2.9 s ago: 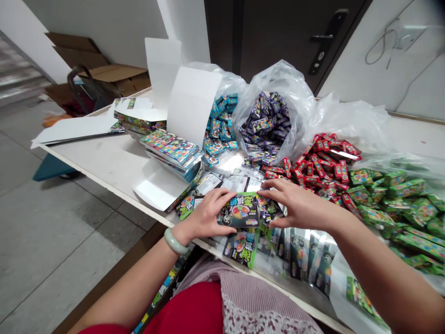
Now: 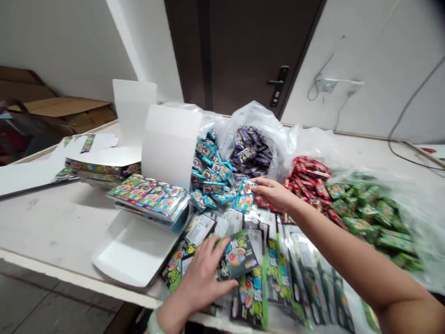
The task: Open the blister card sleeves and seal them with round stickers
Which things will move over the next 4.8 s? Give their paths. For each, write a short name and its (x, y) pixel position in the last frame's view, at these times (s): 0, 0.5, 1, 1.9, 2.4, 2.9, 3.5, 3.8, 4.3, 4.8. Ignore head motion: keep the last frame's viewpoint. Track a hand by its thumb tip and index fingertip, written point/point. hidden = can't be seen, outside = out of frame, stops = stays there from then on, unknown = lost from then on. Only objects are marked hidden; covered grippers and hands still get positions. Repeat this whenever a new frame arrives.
green and black blister card sleeve: (235, 256) (242, 251) (242, 251) (262, 260) (265, 256) (266, 261) (271, 262) (279, 289) (281, 308) (280, 308)
small blue packet: (245, 196) (290, 232) (295, 240) (294, 269) (298, 247) (298, 257) (288, 256) (285, 258) (281, 259) (275, 261)
left hand: (231, 281)/(230, 240) (239, 272)/(237, 233) (242, 272)/(239, 233) (257, 286)/(260, 239) (262, 286)/(263, 238) (262, 293)/(263, 241) (271, 288)/(266, 238) (268, 265)/(260, 235) (271, 285)/(265, 257) (268, 283)/(263, 259)
right hand: (250, 189)/(246, 186) (300, 227)/(300, 220) (304, 260)/(302, 253) (303, 285)/(284, 248) (299, 267)/(289, 231) (302, 277)/(289, 239) (291, 276)/(281, 243) (301, 258)/(306, 232) (300, 278)/(294, 258) (296, 275)/(284, 258)

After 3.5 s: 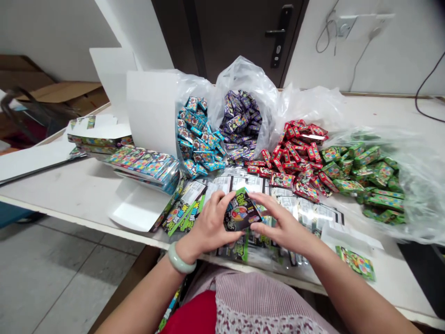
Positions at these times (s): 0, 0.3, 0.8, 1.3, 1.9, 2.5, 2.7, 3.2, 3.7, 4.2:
green and black blister card sleeve: (241, 211) (242, 228) (246, 243) (245, 244) (244, 247) (242, 247) (240, 250) (242, 251) (249, 244) (252, 241)
small blue packet: (256, 206) (254, 207) (251, 210) (246, 212) (245, 212) (246, 216) (243, 221) hidden hidden hidden
left hand: (241, 231)/(237, 192) (236, 212)/(231, 189) (241, 228)/(238, 209) (238, 227)/(236, 210) (234, 219)/(236, 213) (240, 214)/(238, 213) (239, 215)/(236, 216) (235, 229)/(236, 225) (238, 223)/(242, 221) (238, 214)/(245, 213)
right hand: (256, 220)/(250, 196) (264, 205)/(273, 185) (267, 223)/(263, 208) (263, 221)/(254, 209) (261, 218)/(259, 219) (251, 217)/(254, 216) (249, 217)/(253, 221) (258, 230)/(252, 224) (266, 230)/(262, 222) (351, 225)/(348, 221)

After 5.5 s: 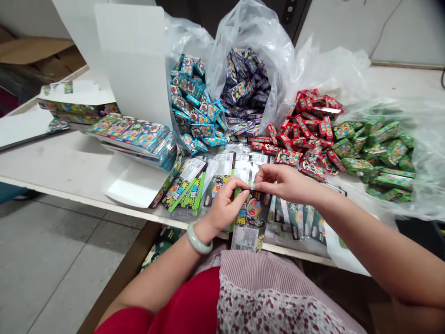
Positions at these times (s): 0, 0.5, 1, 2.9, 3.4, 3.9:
green and black blister card sleeve: (250, 218) (250, 219) (177, 152) (125, 127) stops
left hand: (248, 192)/(249, 191) (252, 194)/(246, 184) (121, 184)/(97, 150) unknown
right hand: (254, 187)/(260, 189) (253, 187)/(256, 185) (265, 176)/(261, 176) unknown

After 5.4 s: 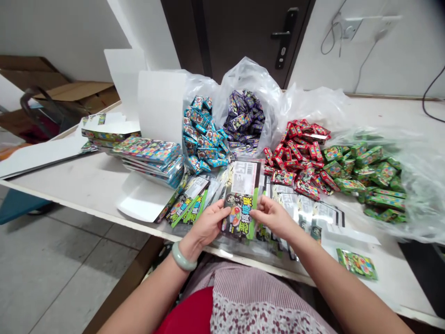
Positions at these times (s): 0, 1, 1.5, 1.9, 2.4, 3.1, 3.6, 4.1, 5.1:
green and black blister card sleeve: (243, 199) (248, 244) (250, 243) (245, 246) (251, 246) (257, 237) (264, 241) (250, 243) (232, 191)
left hand: (234, 205)/(236, 200) (239, 206)/(239, 207) (242, 209)/(242, 207) (240, 205)/(238, 209) (244, 216)/(246, 215) (246, 205)/(245, 204) (254, 209)/(255, 210) (251, 212)/(248, 210) (212, 173)/(212, 171)
right hand: (248, 214)/(250, 207) (265, 210)/(266, 215) (263, 214)/(266, 215) (258, 208)/(260, 211) (265, 218)/(262, 219) (339, 223)/(341, 224) (307, 207)/(311, 213) (253, 204)/(257, 210) (353, 185)/(346, 176)

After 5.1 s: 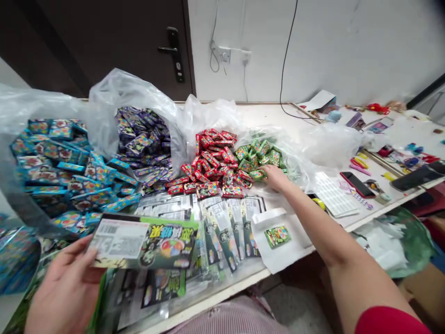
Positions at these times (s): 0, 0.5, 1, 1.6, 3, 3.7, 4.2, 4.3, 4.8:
green and black blister card sleeve: (145, 243) (165, 248) (175, 244) (163, 248) (157, 251) (152, 250) (153, 257) (156, 258) (148, 262)
small green packet: (257, 173) (239, 190) (216, 206) (204, 221) hidden hidden hidden hidden hidden
small red packet: hidden hidden hidden hidden (230, 193) (208, 226) (205, 219) (195, 220) (164, 246)
left hand: (98, 238)/(98, 234) (134, 262)/(126, 247) (170, 268)/(166, 226) (160, 272)/(146, 231) (158, 273)/(142, 234) (154, 275)/(134, 237) (153, 284)/(139, 240) (154, 287)/(139, 241) (149, 291)/(132, 245)
right hand: (261, 178)/(255, 172) (241, 192)/(239, 183) (217, 212)/(220, 189) (203, 219)/(203, 197) (231, 192)/(233, 190) (224, 216)/(213, 217) (207, 236)/(199, 208) (201, 244)/(184, 218) (173, 265)/(162, 231)

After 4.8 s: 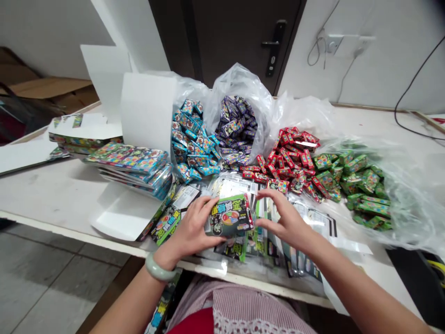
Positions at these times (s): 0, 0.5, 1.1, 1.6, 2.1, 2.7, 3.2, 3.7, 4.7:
green and black blister card sleeve: (229, 216) (218, 210) (214, 205) (224, 213) (230, 211) (230, 211) (235, 215) (224, 208) (230, 208)
small purple packet: hidden (227, 156) (243, 180) (260, 206) (266, 202) (270, 201) (260, 199) (260, 211) (250, 202)
left hand: (225, 237)/(224, 198) (213, 231)/(206, 191) (211, 223)/(205, 190) (219, 232)/(217, 197) (227, 232)/(221, 196) (228, 232)/(222, 196) (231, 234)/(225, 197) (222, 229)/(215, 193) (228, 231)/(221, 194)
right hand: (253, 229)/(251, 198) (233, 163)/(229, 154) (259, 192)/(253, 180) (273, 220)/(254, 195) (268, 201)/(266, 192) (275, 198)/(275, 185) (267, 202)/(271, 183) (263, 210)/(260, 192) (252, 195)/(247, 194)

